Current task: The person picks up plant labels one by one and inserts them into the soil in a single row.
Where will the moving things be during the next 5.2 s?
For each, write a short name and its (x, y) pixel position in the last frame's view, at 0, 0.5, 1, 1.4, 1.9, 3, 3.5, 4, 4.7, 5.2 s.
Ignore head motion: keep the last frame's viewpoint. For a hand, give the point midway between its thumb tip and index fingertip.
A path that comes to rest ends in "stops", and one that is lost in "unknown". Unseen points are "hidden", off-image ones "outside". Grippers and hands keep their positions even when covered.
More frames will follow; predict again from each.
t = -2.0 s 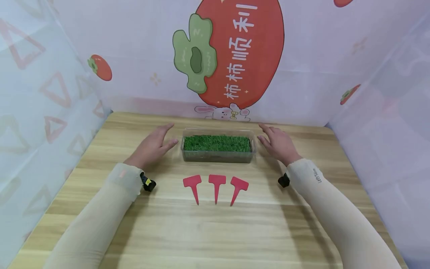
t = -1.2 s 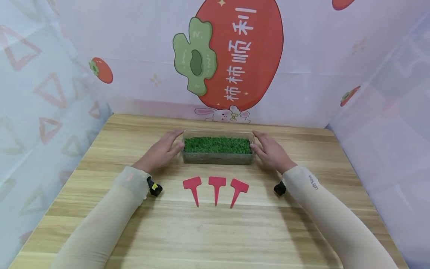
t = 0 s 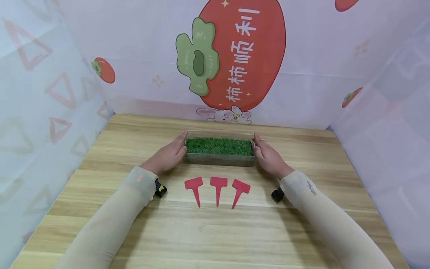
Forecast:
red T-shaped plant label: (240, 189) (240, 189) (240, 189) (240, 189) (240, 189) (239, 188) (239, 186) (237, 186) (238, 185) (239, 175)

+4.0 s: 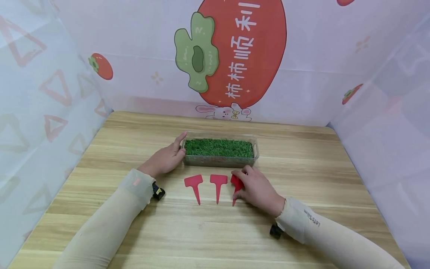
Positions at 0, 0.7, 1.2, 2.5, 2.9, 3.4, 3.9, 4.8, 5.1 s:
red T-shaped plant label: (238, 185) (238, 184) (239, 174) (244, 142) (243, 143) stops
right hand: (229, 187) (236, 179) (239, 172) (244, 138) (242, 141) (240, 142) (238, 143) (244, 141) (243, 143)

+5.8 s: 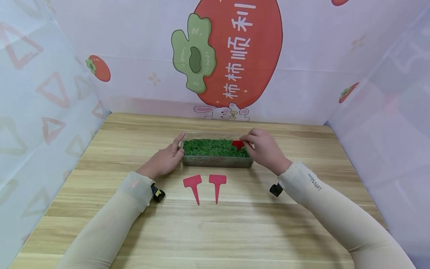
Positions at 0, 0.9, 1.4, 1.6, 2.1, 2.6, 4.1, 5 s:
red T-shaped plant label: (218, 183) (218, 183) (216, 183) (216, 183) (216, 185) (216, 184) (220, 180) (221, 149)
right hand: (238, 144) (212, 187) (207, 191) (207, 193) (207, 194) (206, 192) (215, 176) (217, 147)

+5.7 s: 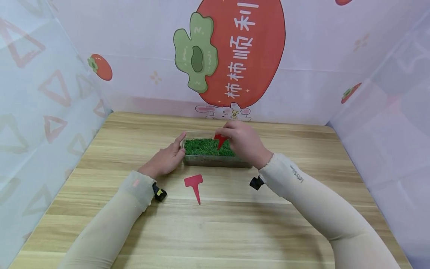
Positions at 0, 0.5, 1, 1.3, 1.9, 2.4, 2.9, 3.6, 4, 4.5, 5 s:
right hand: (217, 137) (217, 137) (215, 140) (216, 138) (215, 140) (213, 141) (213, 142) (213, 144) (197, 176) (189, 196) (188, 199)

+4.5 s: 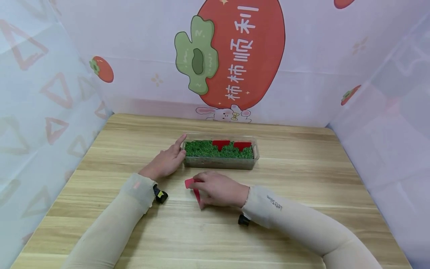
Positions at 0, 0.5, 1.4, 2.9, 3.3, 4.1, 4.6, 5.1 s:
red T-shaped plant label: (194, 186) (195, 186) (195, 188) (202, 144) (202, 140) (198, 143) stops
right hand: (190, 198) (188, 201) (188, 195) (197, 140) (197, 135) (192, 140) (190, 141) (190, 143)

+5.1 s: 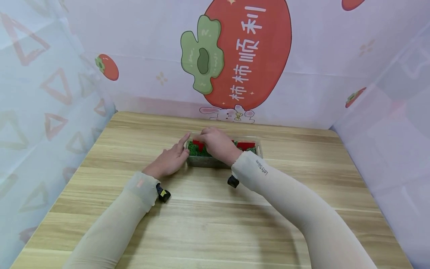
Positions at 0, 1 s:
right hand: (194, 142) (237, 126)

